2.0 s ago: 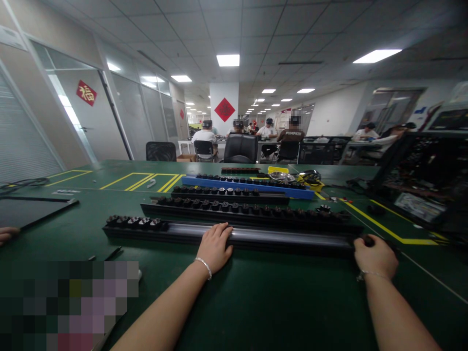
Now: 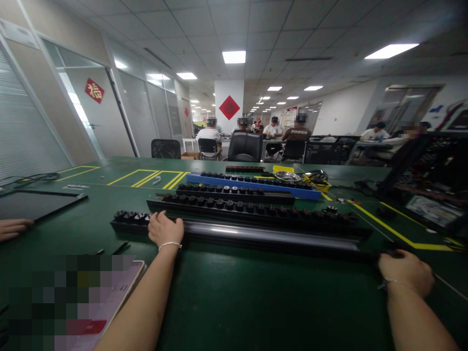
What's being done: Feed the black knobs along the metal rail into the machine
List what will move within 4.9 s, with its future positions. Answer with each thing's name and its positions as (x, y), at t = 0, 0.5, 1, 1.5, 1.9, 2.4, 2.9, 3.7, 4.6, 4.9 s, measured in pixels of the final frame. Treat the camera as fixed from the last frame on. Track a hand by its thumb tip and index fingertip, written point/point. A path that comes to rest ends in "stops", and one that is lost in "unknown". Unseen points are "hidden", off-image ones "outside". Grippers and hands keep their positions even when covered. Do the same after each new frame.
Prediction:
black knob with silver top: hidden (165, 218) (167, 218) (168, 218) (168, 218) (172, 219) (174, 221) (177, 221) (182, 222) (184, 222)
left hand: (176, 218)/(165, 212) (170, 219)/(160, 214) (170, 219)/(165, 213) (171, 220)/(164, 215) (172, 220)/(165, 215) (176, 220)/(168, 217) (178, 221)/(169, 221) (182, 221)/(174, 220) (187, 221)/(179, 221) (189, 221)/(181, 221)
right hand: (384, 251)/(395, 252) (311, 233)/(306, 224) (294, 237)/(287, 227) stops

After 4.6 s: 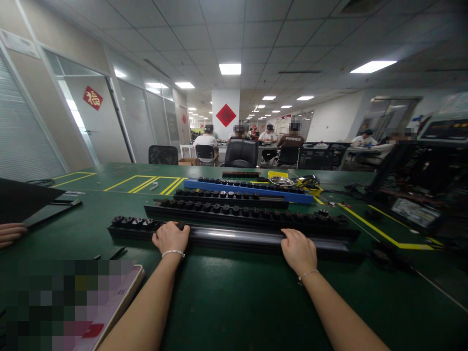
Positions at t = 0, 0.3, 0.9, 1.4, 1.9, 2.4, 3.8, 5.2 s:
black knob with silver top: (181, 226) (182, 226) (185, 227) (188, 226) (192, 227) (194, 227) (201, 229) (210, 230)
left hand: (184, 225)/(177, 225) (187, 225)/(179, 226) (189, 226)/(182, 226) (193, 227)/(186, 227) (196, 227)/(189, 227) (198, 227)/(191, 228) (205, 228)/(198, 229) (214, 230)/(207, 232)

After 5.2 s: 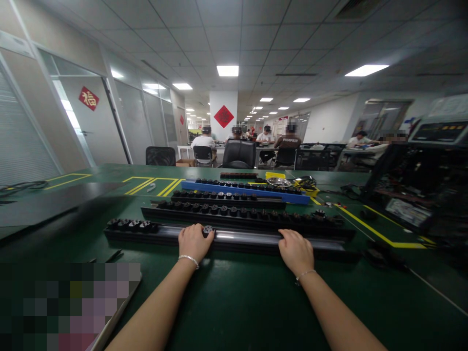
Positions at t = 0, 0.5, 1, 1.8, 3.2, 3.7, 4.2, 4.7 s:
black knob with silver top: (208, 231) (213, 232) (217, 232) (221, 232) (229, 234) (231, 234) (234, 234) (236, 234)
left hand: (211, 231)/(205, 234) (216, 233)/(209, 235) (219, 235)/(212, 235) (221, 236)/(216, 233) (226, 240)/(223, 234) (227, 242)/(226, 235) (229, 243)/(229, 235) (231, 246)/(233, 237)

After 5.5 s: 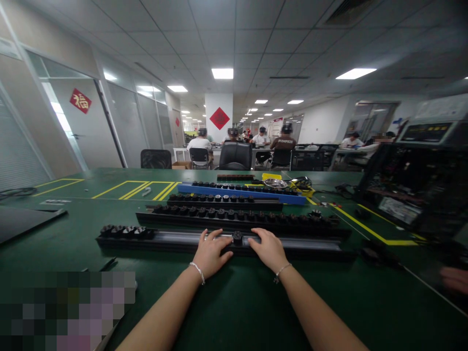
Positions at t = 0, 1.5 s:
black knob with silver top: (237, 238) (246, 236)

